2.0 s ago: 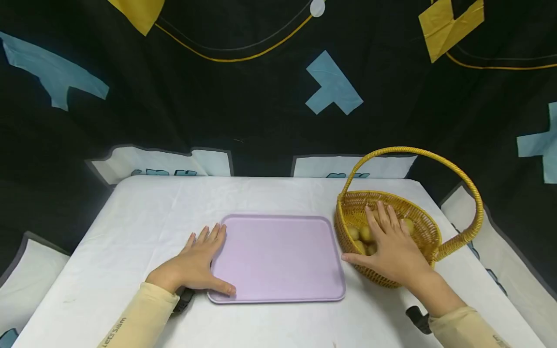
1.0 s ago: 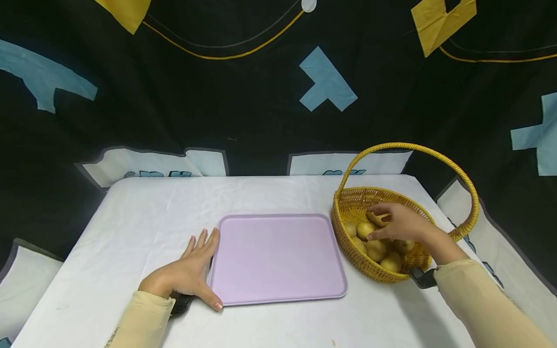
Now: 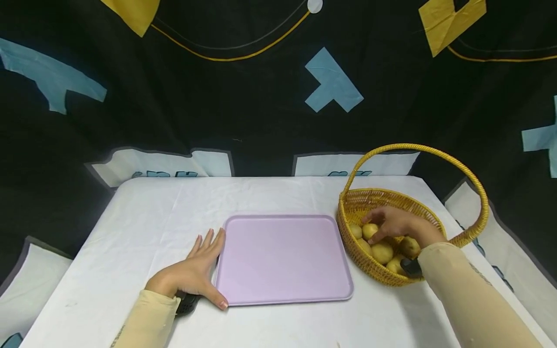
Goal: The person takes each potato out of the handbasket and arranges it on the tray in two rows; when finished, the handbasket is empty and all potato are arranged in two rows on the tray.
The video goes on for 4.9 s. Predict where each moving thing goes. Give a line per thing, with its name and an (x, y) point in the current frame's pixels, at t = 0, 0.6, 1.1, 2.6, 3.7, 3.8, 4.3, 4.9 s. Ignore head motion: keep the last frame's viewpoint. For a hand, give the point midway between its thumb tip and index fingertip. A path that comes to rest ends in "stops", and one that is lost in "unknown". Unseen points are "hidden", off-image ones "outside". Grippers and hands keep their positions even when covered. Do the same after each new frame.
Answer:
round yellow potato: (370, 231) (369, 231) (370, 230) (306, 222) (242, 226) stops
right hand: (357, 232) (356, 235) (358, 233) (292, 222) (229, 226) (229, 227) (230, 226) (233, 225)

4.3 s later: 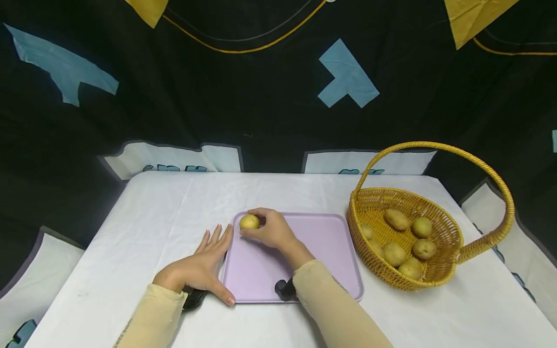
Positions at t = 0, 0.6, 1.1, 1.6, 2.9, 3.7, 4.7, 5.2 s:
small greenish-yellow potato: (366, 233) (366, 233) (366, 233) (366, 233) (366, 233) (365, 229) (367, 213) (362, 204)
right hand: (238, 222) (242, 221) (254, 225) (285, 228) (360, 221) (354, 229) (354, 213) (349, 202)

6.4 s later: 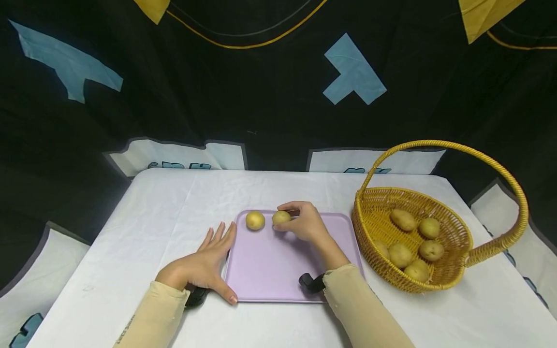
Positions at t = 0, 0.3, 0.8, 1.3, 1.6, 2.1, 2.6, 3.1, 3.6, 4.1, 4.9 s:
right hand: (270, 218) (263, 222) (266, 222) (282, 221) (297, 223) (317, 223) (346, 222) (365, 231) (368, 242) (369, 246) (371, 249)

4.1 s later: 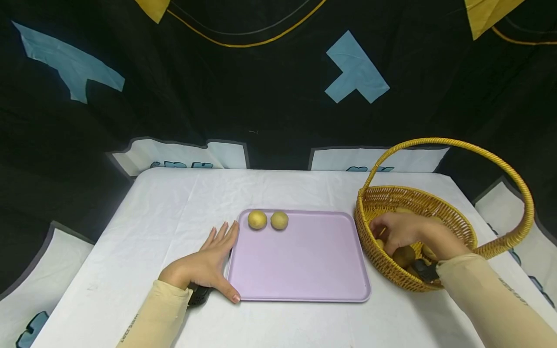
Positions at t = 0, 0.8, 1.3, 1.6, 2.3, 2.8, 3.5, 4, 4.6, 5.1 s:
oval yellow potato: (382, 246) (382, 244) (381, 227) (379, 215) (334, 211) (315, 214) (308, 225) stops
right hand: (371, 246) (373, 248) (369, 231) (365, 216) (325, 212) (308, 213) (301, 223) (301, 227) (300, 226) (304, 223)

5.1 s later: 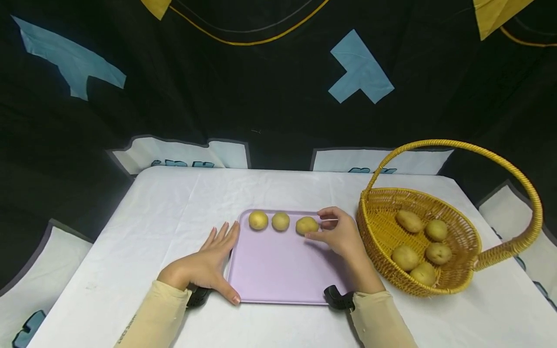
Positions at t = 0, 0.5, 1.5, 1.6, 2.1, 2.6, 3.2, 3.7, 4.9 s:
large oval yellow potato: (405, 258) (405, 258) (405, 258) (405, 258) (405, 258) (402, 257) (400, 255) (399, 248) (365, 209)
right hand: (305, 224) (321, 219) (381, 241) (386, 246) (396, 257) (394, 258) (392, 258) (388, 248) (355, 209)

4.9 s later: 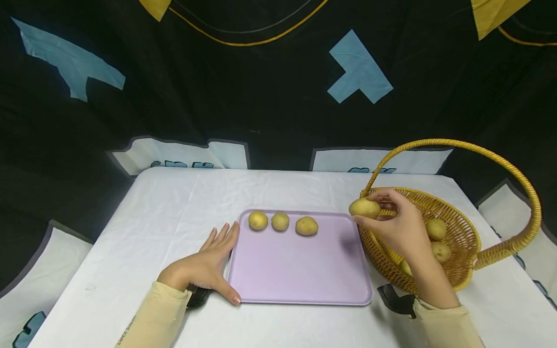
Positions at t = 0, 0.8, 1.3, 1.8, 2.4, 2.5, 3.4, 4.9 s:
large oval yellow potato: (365, 209) (332, 222) (333, 227) (331, 223) stops
right hand: (354, 208) (320, 221) (324, 223) (325, 223) (326, 224) (325, 224) (351, 219) (398, 266)

